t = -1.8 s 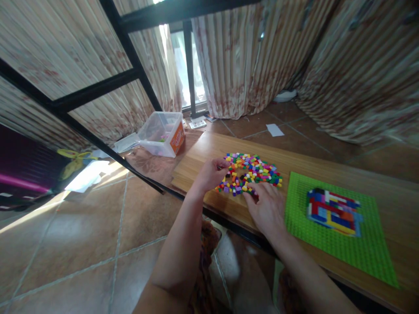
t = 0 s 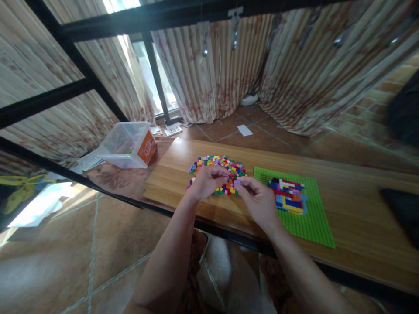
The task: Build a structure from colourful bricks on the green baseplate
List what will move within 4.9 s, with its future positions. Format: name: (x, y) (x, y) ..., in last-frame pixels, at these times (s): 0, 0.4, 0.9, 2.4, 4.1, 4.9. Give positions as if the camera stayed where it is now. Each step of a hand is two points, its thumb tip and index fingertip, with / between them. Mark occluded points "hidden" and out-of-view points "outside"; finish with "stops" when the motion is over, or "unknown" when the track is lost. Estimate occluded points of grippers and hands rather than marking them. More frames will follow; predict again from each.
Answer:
small purple brick: (237, 183) (290, 178) (290, 196) hidden hidden hidden
left hand: (227, 180)/(230, 179) (222, 180)/(229, 182) (239, 180)/(246, 180) (289, 209)/(287, 203) (196, 181)/(196, 178) (202, 169)/(203, 168)
right hand: (236, 186)/(235, 182) (287, 181)/(287, 176) (291, 197)/(290, 193) (289, 192)/(301, 182) (293, 190)/(303, 184) (302, 187)/(306, 181)

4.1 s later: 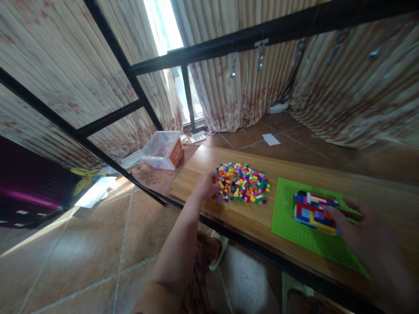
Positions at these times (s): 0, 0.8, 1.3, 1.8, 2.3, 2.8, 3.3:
small light blue brick: hidden hidden (296, 208) (307, 208) stops
left hand: (217, 184)/(217, 182) (223, 174)/(224, 173) (301, 211)/(293, 206) (305, 207)/(304, 209) (304, 212)/(306, 215) (307, 212)/(307, 216) (304, 209)/(306, 215)
right hand: (324, 206)/(339, 201) (336, 203)/(343, 198) (306, 216)/(303, 200) (312, 212)/(307, 207) (318, 212)/(316, 202) (317, 207)/(322, 197) (317, 207)/(323, 195)

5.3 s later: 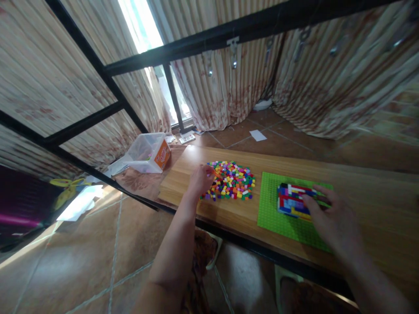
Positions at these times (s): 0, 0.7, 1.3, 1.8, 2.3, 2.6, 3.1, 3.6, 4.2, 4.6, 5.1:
left hand: (212, 175)/(215, 173) (283, 202)/(288, 199) (284, 202)/(288, 200) (283, 201)/(286, 200) (286, 204)/(288, 194) (279, 197)/(283, 196) (279, 197)/(283, 200) (265, 188)/(269, 193) (221, 177)/(218, 177) (243, 170)/(243, 172) (284, 188)/(279, 192)

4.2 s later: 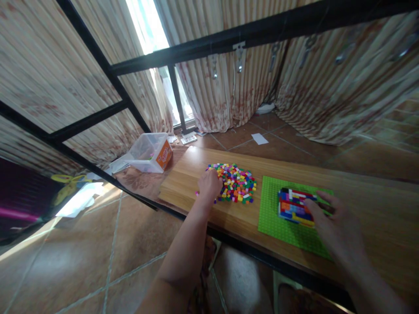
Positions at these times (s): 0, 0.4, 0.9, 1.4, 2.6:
small green brick: hidden hidden (285, 196) (332, 195) (316, 209)
left hand: (222, 179)/(219, 179) (245, 173)/(244, 176) (286, 193)/(281, 197) (280, 188)/(276, 191) (287, 199)/(282, 202)
right hand: (305, 199)/(311, 192) (312, 196)/(309, 190) (284, 200)/(281, 195) (328, 199)/(322, 197) (312, 213)/(316, 210)

